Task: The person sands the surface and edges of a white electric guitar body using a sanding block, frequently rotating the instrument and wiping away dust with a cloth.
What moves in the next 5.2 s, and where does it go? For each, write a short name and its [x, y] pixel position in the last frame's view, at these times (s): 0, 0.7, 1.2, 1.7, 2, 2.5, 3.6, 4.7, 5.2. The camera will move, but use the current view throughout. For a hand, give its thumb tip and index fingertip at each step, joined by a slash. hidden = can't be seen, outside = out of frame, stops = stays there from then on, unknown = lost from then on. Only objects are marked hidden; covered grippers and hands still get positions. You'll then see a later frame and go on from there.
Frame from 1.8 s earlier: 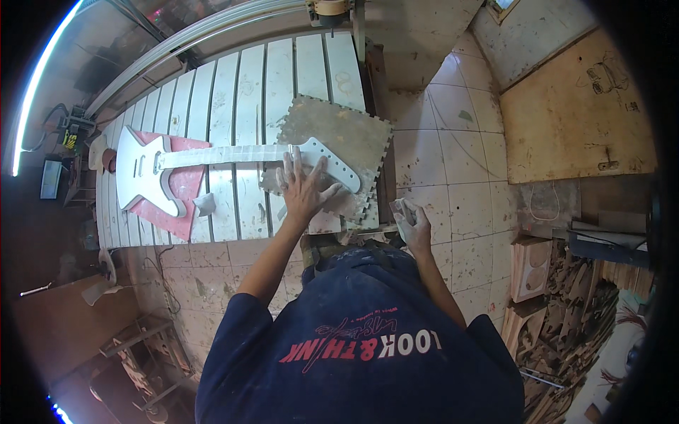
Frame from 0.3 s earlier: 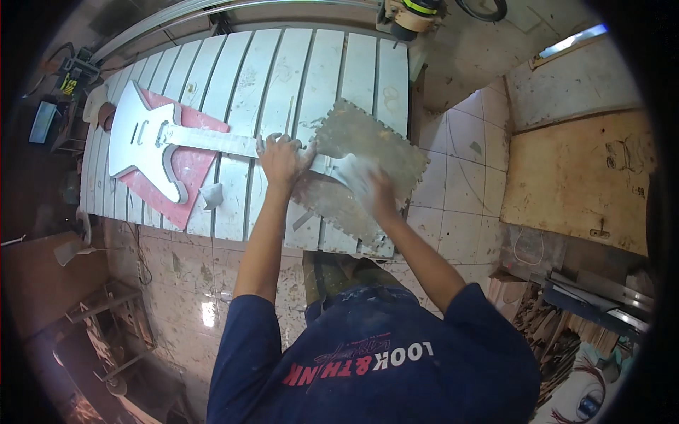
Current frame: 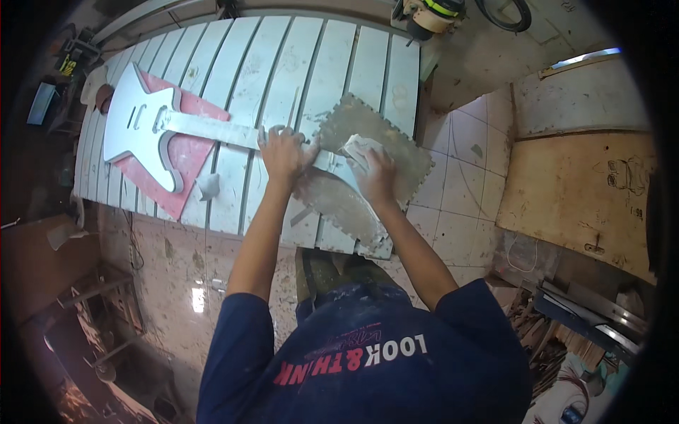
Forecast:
white sanding block: [363, 149] [369, 158] [376, 189] [385, 220] [383, 200] [390, 206] [358, 163] [364, 190] [396, 235]
right hand: [359, 182]/[365, 168] [363, 185]/[371, 171] [362, 199]/[363, 185] [372, 215]/[369, 206] [366, 204]/[368, 191] [370, 201]/[376, 186] [351, 172]/[352, 156] [355, 184]/[359, 168] [390, 242]/[396, 226]

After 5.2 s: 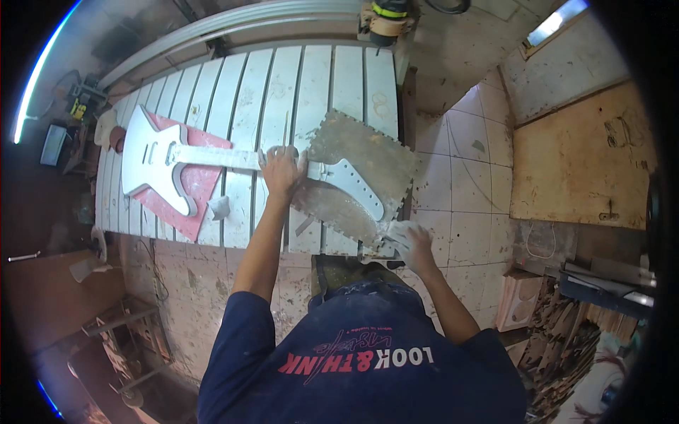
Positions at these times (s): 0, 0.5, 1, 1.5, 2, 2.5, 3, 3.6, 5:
white electric guitar: [210, 156] [210, 154] [210, 154] [210, 154] [210, 154] [210, 154] [210, 154] [213, 157] [183, 170]
white sanding block: [398, 233] [427, 240] [429, 239] [429, 235] [428, 232] [427, 229] [408, 210] [381, 159] [381, 159]
left hand: [309, 156]/[296, 152] [395, 254]/[398, 221] [363, 220]/[355, 185] [364, 222]/[357, 190] [368, 225]/[363, 194] [368, 229]/[364, 197] [289, 181]/[270, 151] [196, 197]/[174, 195] [141, 203]/[143, 209]
right hand: [395, 242]/[398, 226] [420, 241]/[430, 232] [423, 239]/[432, 231] [422, 235]/[432, 226] [421, 233]/[430, 224] [419, 231]/[427, 222] [400, 211]/[410, 200] [339, 178]/[352, 159] [335, 199]/[340, 188]

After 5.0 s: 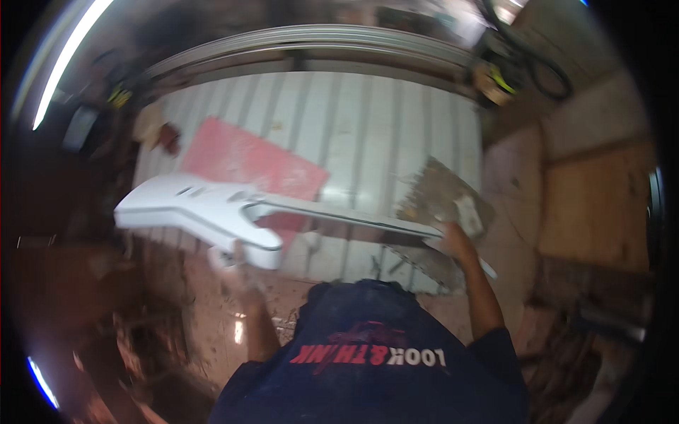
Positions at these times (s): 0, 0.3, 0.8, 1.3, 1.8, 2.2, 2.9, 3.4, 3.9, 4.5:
white electric guitar: [281, 205] [283, 200] [276, 201] [276, 206] [290, 217] [313, 223] [288, 206] [290, 211] [277, 205] [295, 187]
white sanding block: [468, 214] [468, 214] [468, 214] [468, 214] [468, 214] [468, 214] [468, 214] [468, 214] [474, 203] [476, 283]
left hand: [233, 241]/[230, 245] [212, 215]/[216, 221] [219, 216]/[197, 226] [218, 207]/[196, 209] [253, 229]/[212, 230] [277, 238]/[233, 230] [224, 189]/[200, 191] [407, 250]/[419, 211] [396, 231]/[391, 225] [399, 229]/[399, 222]
right hand: [425, 244]/[427, 232] [407, 236]/[410, 227] [405, 235]/[406, 227] [416, 236]/[417, 228] [478, 240]/[477, 236] [512, 249]/[512, 244] [420, 248]/[422, 244] [415, 249]/[414, 243] [456, 193]/[468, 184] [481, 254]/[489, 247]

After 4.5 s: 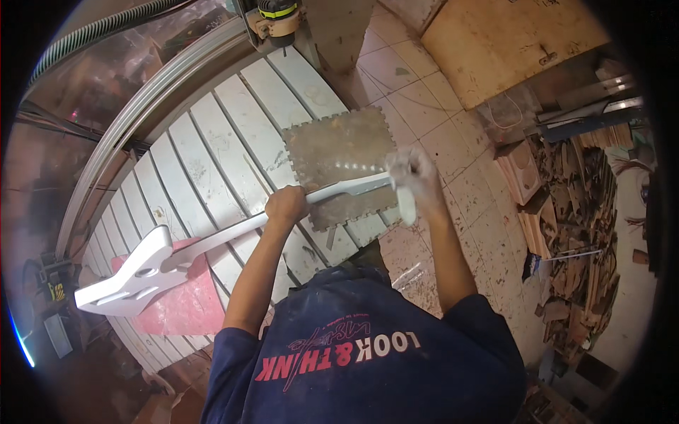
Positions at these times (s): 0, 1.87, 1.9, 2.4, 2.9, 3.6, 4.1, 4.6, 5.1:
white electric guitar: [202, 246] [215, 267] stops
white sanding block: [405, 199] [411, 185] [412, 185] [413, 189] [398, 191] [402, 191] [411, 186] [355, 198] [384, 189]
left hand: [308, 206]/[305, 198] [321, 212]/[311, 209] [322, 212]/[312, 209] [329, 215]/[316, 211] [329, 217]/[313, 213] [323, 218]/[308, 215] stops
right hand: [389, 169]/[394, 157] [397, 190]/[417, 171] [397, 190]/[417, 171] [394, 195]/[410, 177] [383, 192]/[392, 176] [381, 195]/[387, 180] [383, 196]/[391, 185] [370, 193]/[375, 181] [365, 195]/[371, 185]

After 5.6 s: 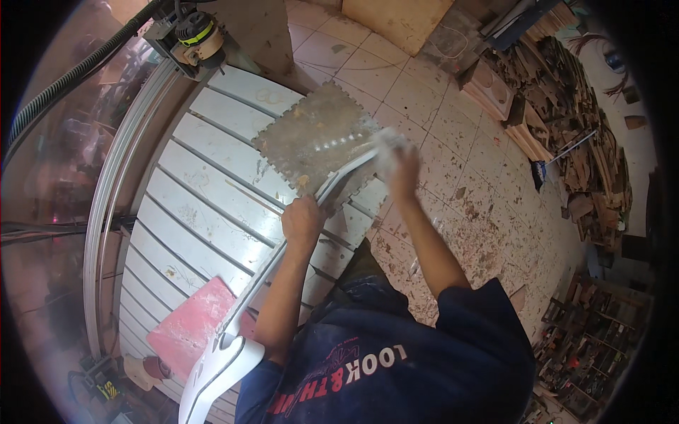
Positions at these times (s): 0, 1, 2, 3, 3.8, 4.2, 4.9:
white sanding block: [388, 145] [398, 140] [390, 147] [346, 174] [406, 140] [370, 169] [345, 170]
right hand: [367, 164]/[369, 146] [375, 160]/[379, 144] [374, 163]/[380, 143] [359, 168]/[359, 156] [382, 165]/[386, 143] [368, 178]/[369, 156] [346, 176]/[345, 157]

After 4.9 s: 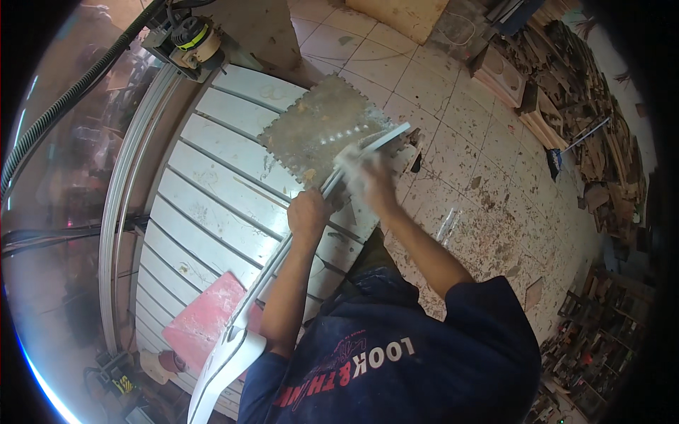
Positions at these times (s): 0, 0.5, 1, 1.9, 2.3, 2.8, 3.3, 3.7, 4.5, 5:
white sanding block: [351, 162] [332, 179] [334, 181] [349, 159] [359, 141] [340, 164] [371, 147] [412, 146] [369, 186] [392, 169]
right hand: [352, 168]/[350, 149] [339, 181]/[336, 157] [339, 188]/[336, 168] [341, 183]/[336, 162] [350, 165]/[350, 142] [335, 183]/[332, 162] [389, 143]/[390, 125] [404, 153]/[420, 123] [370, 201]/[366, 154] [386, 176]/[387, 136]

